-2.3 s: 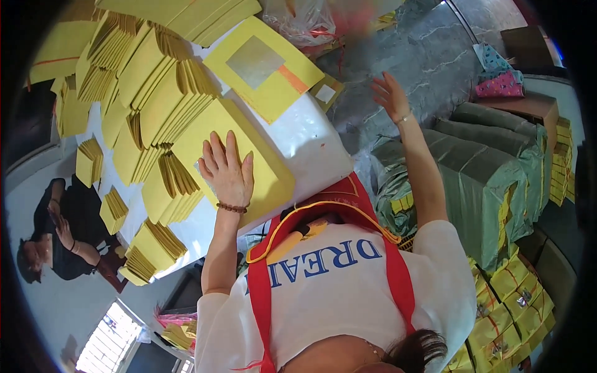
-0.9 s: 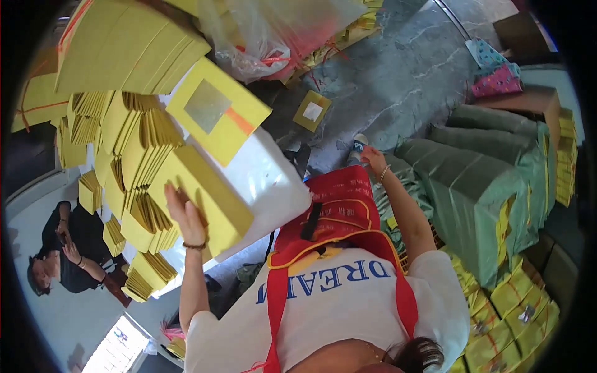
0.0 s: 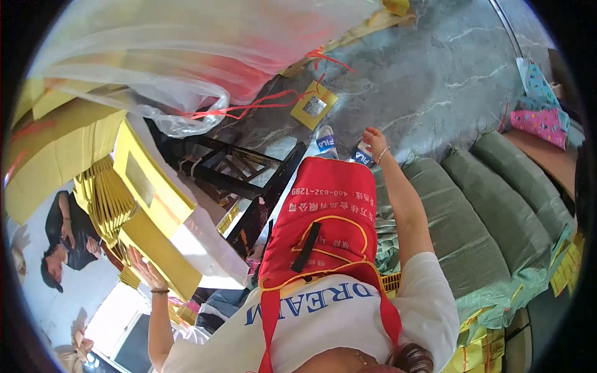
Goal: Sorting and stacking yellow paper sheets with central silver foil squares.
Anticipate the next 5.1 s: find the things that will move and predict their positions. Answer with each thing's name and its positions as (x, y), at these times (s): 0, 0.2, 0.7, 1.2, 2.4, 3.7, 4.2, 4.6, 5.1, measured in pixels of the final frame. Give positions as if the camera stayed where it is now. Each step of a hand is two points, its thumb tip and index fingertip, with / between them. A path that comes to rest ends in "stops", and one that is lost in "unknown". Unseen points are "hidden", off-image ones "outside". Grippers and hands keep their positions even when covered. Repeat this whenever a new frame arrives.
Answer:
yellow paper sheets with silver foil square: (314, 105) (314, 105) (314, 105) (314, 105) (313, 96) (229, 239) (149, 274) (147, 244) (156, 242)
left hand: (148, 263)/(133, 247) (147, 262)/(135, 248) (282, 196)/(290, 179) (308, 132)/(307, 127) (326, 103)/(324, 98) (257, 325)/(252, 326) (179, 315)/(161, 305) (171, 278)/(148, 274) (172, 274)/(163, 273)
right hand: (363, 131)/(364, 126) (361, 133)/(362, 127) (373, 164)/(374, 159) (362, 190)/(371, 178) (363, 183)/(372, 169) (284, 231)/(265, 175) (153, 277)/(140, 255) (153, 251)/(141, 227) (162, 250)/(150, 230)

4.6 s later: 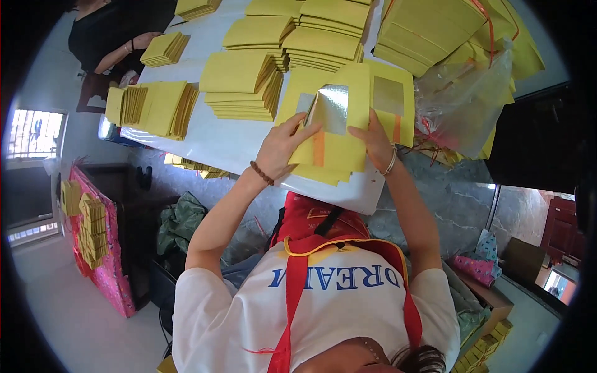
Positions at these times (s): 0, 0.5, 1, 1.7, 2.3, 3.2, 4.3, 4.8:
yellow paper sheets with silver foil square: (330, 112) (326, 119) (330, 122) (318, 121) (312, 119) (316, 122) stops
left hand: (301, 155)/(318, 126) (292, 153)/(313, 143) (298, 158)/(311, 145) (278, 152)/(297, 142) (270, 129)/(279, 112) (243, 100)/(248, 76) (249, 104)/(258, 81) (249, 112)/(267, 85)
right hand: (351, 125)/(355, 103) (349, 133)/(354, 113) (361, 133)/(362, 118) (351, 135)/(363, 120) (340, 145)/(357, 123) stops

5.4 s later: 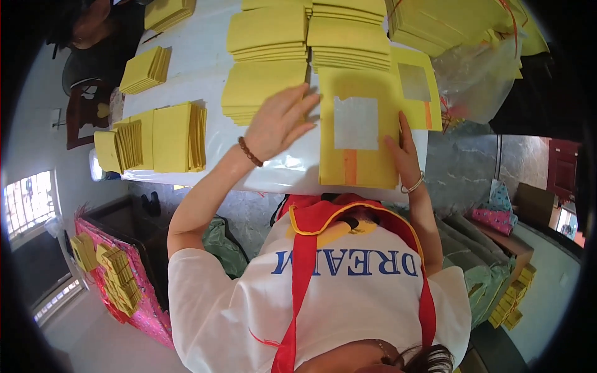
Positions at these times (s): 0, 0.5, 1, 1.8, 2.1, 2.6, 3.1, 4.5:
left hand: (307, 130)/(316, 93) (333, 122)/(317, 102) unknown
right hand: (386, 138)/(398, 113) (405, 135)/(404, 117) (398, 148)/(394, 124) (370, 157)/(376, 134) stops

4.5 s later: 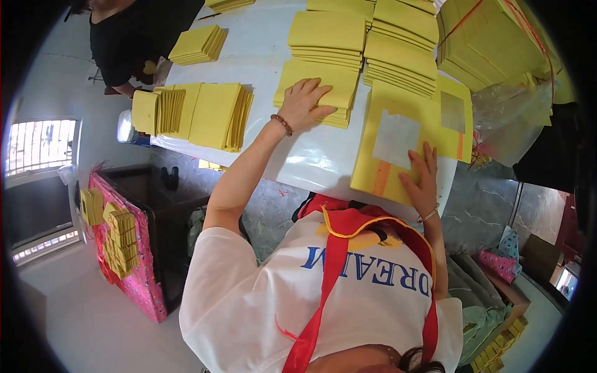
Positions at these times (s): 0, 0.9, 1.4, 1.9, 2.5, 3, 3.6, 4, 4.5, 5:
left hand: (333, 115)/(329, 90) (369, 194)/(387, 159) (369, 196)/(389, 161) (369, 194)/(386, 167) (376, 178)/(375, 174) (378, 173)/(374, 170) (376, 154)/(375, 159) (370, 138)/(377, 138) (356, 154)/(379, 153) (370, 128)/(360, 131)
right hand: (403, 175)/(410, 154) (400, 174)/(408, 153) (405, 173)/(412, 152) (402, 174)/(409, 155) (423, 167)/(410, 171) (434, 164)/(410, 164) (414, 175)/(415, 153) (408, 173)/(414, 152) (412, 178)/(415, 166) (413, 155)/(419, 143)

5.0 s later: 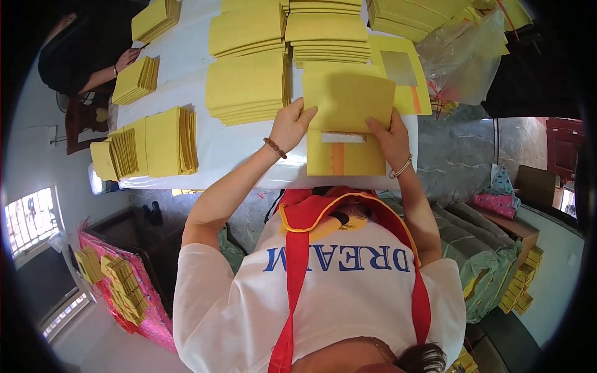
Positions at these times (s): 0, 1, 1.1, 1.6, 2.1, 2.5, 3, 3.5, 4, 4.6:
yellow paper sheets with silver foil square: (347, 103) (348, 96) (348, 95) (347, 95) (347, 94) (244, 76) (254, 84) (249, 79) stops
yellow paper sheets with silver foil square: (343, 149) (343, 149) (343, 149) (343, 149) (343, 149) (343, 149) (343, 149) (343, 149) (343, 149) (345, 120)
left hand: (315, 109)/(307, 115) (350, 120)/(354, 92) (350, 121)/(354, 93) (345, 131)/(352, 97) (343, 116)/(352, 96) (235, 88)/(247, 64) (248, 109)/(261, 81) (247, 112)/(258, 71) (327, 179)/(340, 160) (326, 161)/(332, 152)
right hand: (367, 123)/(371, 109) (367, 114)/(375, 97) (367, 114)/(375, 97) (342, 138)/(357, 105) (417, 107)/(406, 89) (388, 115)/(378, 101) (366, 126)/(363, 109) (363, 130)/(359, 113) (362, 129)/(359, 112) (389, 130)/(373, 115)

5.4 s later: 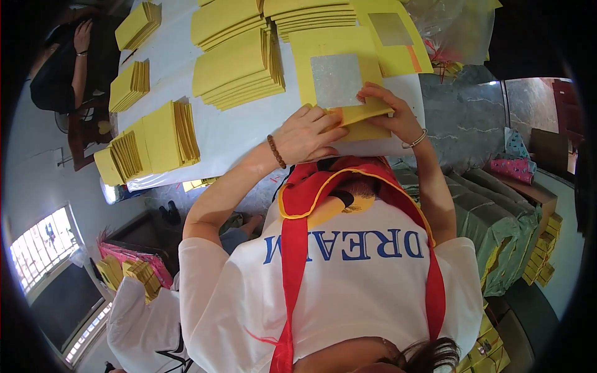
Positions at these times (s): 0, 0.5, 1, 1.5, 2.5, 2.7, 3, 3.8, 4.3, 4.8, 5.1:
left hand: (330, 146)/(344, 132) (330, 128)/(332, 122) (321, 117)/(324, 118) (323, 127)/(326, 125) (329, 149)/(349, 123) (325, 150)/(348, 122) (330, 144)/(340, 122) (323, 126)/(325, 125) (322, 129)/(324, 127) (322, 131)/(323, 130) (321, 126)/(321, 124)
right hand: (371, 119)/(362, 91) (381, 102)/(369, 92) (370, 115)/(365, 88) (370, 118)/(363, 91) (370, 110)/(364, 99) (369, 110)/(363, 97) (371, 103)/(364, 90) (372, 101)/(363, 88) (378, 92)/(367, 91) (379, 94)/(366, 89) (378, 98)/(368, 86)

